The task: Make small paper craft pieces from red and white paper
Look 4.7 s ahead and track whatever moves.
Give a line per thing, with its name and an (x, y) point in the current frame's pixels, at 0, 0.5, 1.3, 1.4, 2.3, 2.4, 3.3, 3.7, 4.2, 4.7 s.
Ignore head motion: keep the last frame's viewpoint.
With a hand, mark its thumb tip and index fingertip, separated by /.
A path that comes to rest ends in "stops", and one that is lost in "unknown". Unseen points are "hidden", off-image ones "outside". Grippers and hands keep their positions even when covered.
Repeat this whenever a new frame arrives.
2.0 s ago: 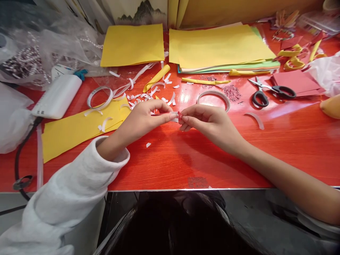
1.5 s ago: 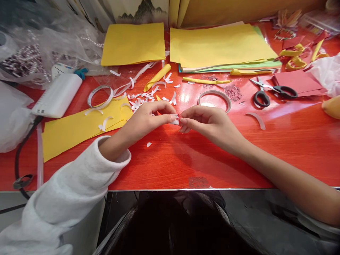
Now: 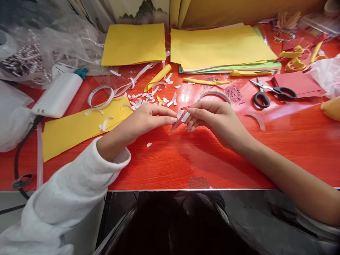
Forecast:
folded red paper cone with white tape: (180, 119) (177, 117) (185, 111) (185, 108) (183, 111) (184, 112) (184, 111) (183, 112) (183, 110) (184, 109)
left hand: (178, 120)/(181, 120) (179, 111)/(178, 111) (177, 107)/(175, 102) (176, 106)/(173, 101) (178, 109)/(178, 107) (177, 110)/(179, 108) (177, 109)/(176, 106) (177, 112)/(178, 108) (177, 111)/(179, 107) (180, 121)/(181, 114)
right hand: (188, 108)/(186, 119) (191, 105)/(184, 119) (186, 109)/(181, 118) (191, 101)/(180, 116) (188, 118)/(186, 121) (188, 118)/(187, 122) (192, 108)/(185, 108) (186, 118)/(185, 120) (186, 117)/(185, 120) (185, 115)/(186, 119)

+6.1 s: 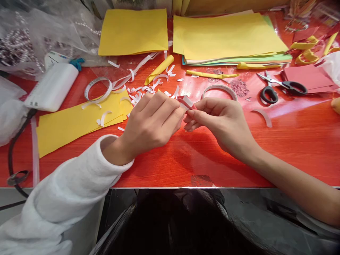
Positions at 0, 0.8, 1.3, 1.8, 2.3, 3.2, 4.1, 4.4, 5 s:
left hand: (180, 118)/(182, 116) (184, 117)/(182, 113) (183, 116)/(182, 114) (180, 120)/(186, 115) (181, 116)/(181, 116) (180, 119)/(183, 113) (181, 115)/(183, 113) (178, 105)/(180, 109) (176, 110)/(178, 102)
right hand: (187, 111)/(189, 118) (186, 114)/(188, 121) (186, 114)/(188, 121) (185, 114)/(188, 121) (185, 115)/(187, 122) (185, 114)/(185, 122) (185, 113)/(184, 121) (187, 111)/(185, 115) (187, 111)/(181, 113)

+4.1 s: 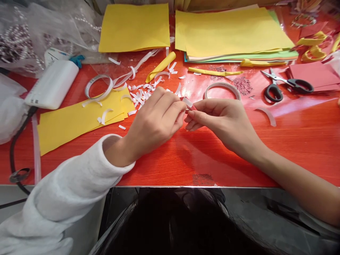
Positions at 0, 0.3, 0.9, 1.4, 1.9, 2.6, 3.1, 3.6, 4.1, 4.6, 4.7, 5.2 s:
folded red paper cone with white tape: (187, 103) (189, 102) (187, 101) (187, 103) (179, 109) (179, 108) (182, 105) (183, 105) (188, 115) (189, 98) stops
left hand: (183, 113)/(185, 112) (180, 103)/(182, 107) (179, 108)/(181, 100) (158, 93)/(159, 97) (178, 101)/(180, 107) (176, 102)/(177, 108) (176, 96)/(176, 103) (171, 73)/(180, 99) (190, 112)/(183, 121) (185, 107)/(187, 109) (185, 108)/(186, 110) (185, 112)/(187, 116)
right hand: (187, 111)/(186, 119) (190, 109)/(187, 113) (190, 109)/(183, 111) (189, 109)/(181, 106) (184, 118)/(179, 111) (187, 115)/(179, 101) (199, 102)/(186, 99) (194, 107)/(186, 108) (196, 102)/(189, 105) (191, 106)/(190, 113) (191, 106)/(191, 113) (189, 106)/(193, 115)

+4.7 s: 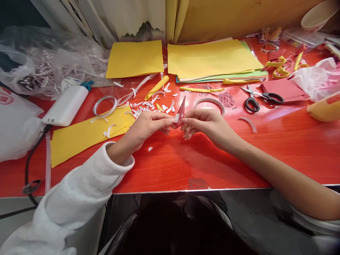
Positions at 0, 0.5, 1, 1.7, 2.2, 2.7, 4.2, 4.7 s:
folded red paper cone with white tape: (180, 114) (181, 114) (178, 115) (179, 113) (171, 111) (174, 111) (177, 113) (180, 110)
left hand: (177, 121)/(179, 123) (177, 124)/(179, 127) (179, 123)/(179, 126) (178, 118)/(176, 125) (174, 112)/(173, 118) (172, 111)/(160, 92) (171, 117)/(172, 121) (147, 105)/(143, 113)
right hand: (181, 120)/(182, 125) (179, 120)/(184, 126) (178, 119)/(181, 129) (175, 126)/(178, 129) (178, 139)/(172, 129) (181, 120)/(180, 124) (182, 122)/(183, 127) (186, 117)/(188, 121)

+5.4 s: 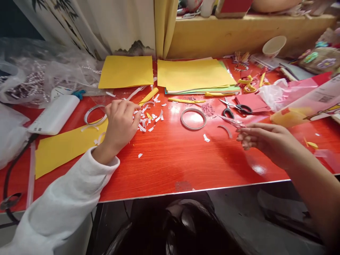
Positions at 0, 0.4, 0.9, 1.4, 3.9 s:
folded red paper cone with white tape: (233, 123) (243, 138) (263, 148) (258, 148) hidden
left hand: (141, 113)/(142, 110) (139, 113)/(141, 110) (130, 107)/(133, 104) (129, 106)/(131, 103) (91, 88)/(91, 84)
right hand: (243, 128)/(238, 132) (259, 143)/(256, 145) (276, 144)/(262, 139) (274, 145)/(270, 131) unknown

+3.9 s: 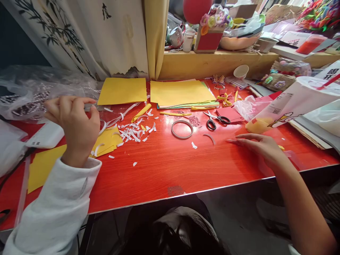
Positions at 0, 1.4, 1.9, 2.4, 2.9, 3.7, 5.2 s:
red square paper sheet: (230, 114) (228, 112) (228, 115) (224, 113) (225, 113) (198, 111) (153, 140)
left hand: (95, 106)/(95, 103) (98, 108)/(101, 106) (98, 108)/(100, 107) (99, 108)/(101, 107) (100, 110)/(103, 107) (132, 119)/(133, 115) (149, 136)/(155, 132)

